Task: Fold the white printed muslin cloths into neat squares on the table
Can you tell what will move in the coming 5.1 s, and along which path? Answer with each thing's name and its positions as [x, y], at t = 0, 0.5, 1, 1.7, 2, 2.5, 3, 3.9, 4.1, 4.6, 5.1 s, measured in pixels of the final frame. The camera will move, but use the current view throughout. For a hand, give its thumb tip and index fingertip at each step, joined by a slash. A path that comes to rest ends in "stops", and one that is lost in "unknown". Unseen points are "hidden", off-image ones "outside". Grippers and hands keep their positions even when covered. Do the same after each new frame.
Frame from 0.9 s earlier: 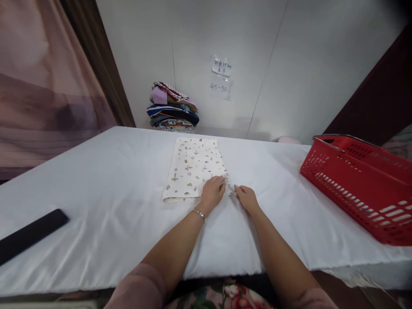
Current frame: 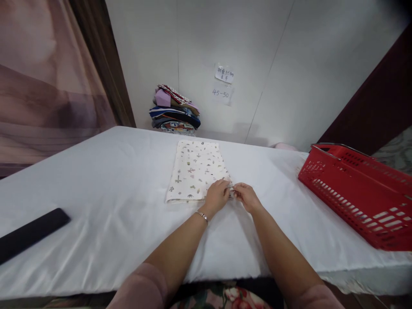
left hand: [228, 190]/[232, 184] [225, 188]/[230, 181] [225, 188]/[230, 182] [228, 195]/[234, 191] [225, 197]/[228, 192] [171, 203]/[173, 194] [174, 189]/[176, 193] [176, 197]/[182, 194] [175, 197]/[185, 193] [175, 201]/[180, 202] [187, 198]/[188, 200]
right hand: [233, 186]/[235, 189] [231, 191]/[235, 198] [232, 191]/[236, 194] [232, 185]/[232, 183] stops

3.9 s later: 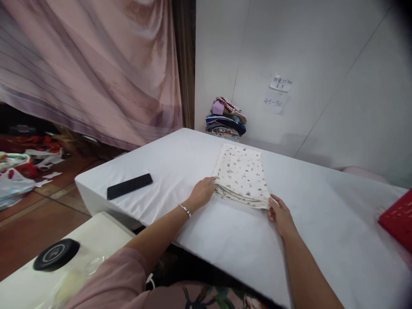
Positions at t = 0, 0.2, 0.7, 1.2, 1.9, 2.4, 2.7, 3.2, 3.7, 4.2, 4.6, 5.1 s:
left hand: [214, 188]/[219, 187] [213, 188]/[221, 188] [213, 191]/[216, 193] [222, 192]/[222, 194] [233, 197]/[232, 198] [232, 197]/[233, 201] [232, 197]/[234, 201] [232, 195]/[234, 197] [221, 192]/[226, 194] [209, 188]/[211, 186] [212, 191]/[208, 188] [213, 192]/[211, 187]

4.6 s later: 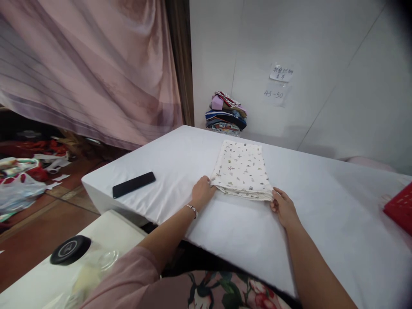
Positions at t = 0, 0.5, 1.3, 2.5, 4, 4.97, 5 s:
left hand: [214, 186]/[210, 184] [215, 187]/[212, 182] [208, 189]/[207, 189] [216, 185]/[220, 183] [232, 207]/[238, 190] [224, 201]/[230, 193] [223, 200]/[230, 193]
right hand: [272, 191]/[273, 188] [274, 191]/[276, 188] [272, 195]/[272, 191] [270, 200]/[264, 199] [272, 203]/[266, 203] [276, 205]/[269, 202] [275, 206]/[269, 202]

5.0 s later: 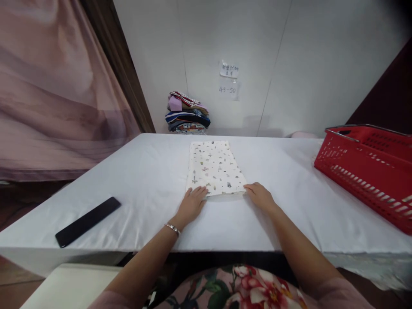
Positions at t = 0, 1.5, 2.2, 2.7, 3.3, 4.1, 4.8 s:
left hand: [204, 201]/[209, 191] [211, 193]/[212, 194] [214, 196]/[217, 198] [218, 192]/[219, 193] [216, 192]/[216, 194] [217, 196]/[219, 194] [218, 193]/[219, 194]
right hand: [249, 189]/[244, 187] [234, 191]/[230, 190] [231, 190]/[227, 191] stops

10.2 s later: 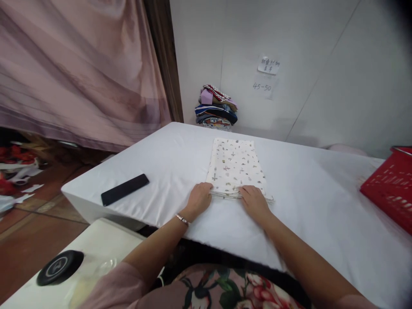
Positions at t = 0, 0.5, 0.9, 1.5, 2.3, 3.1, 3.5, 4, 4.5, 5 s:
left hand: [206, 195]/[213, 190] [206, 195]/[211, 189] [210, 190]/[209, 193] [206, 191]/[213, 193] [208, 193]/[210, 198] [209, 197]/[210, 199] [206, 198]/[210, 198] [210, 200]/[211, 193] [211, 197]/[212, 194] [215, 197]/[223, 193]

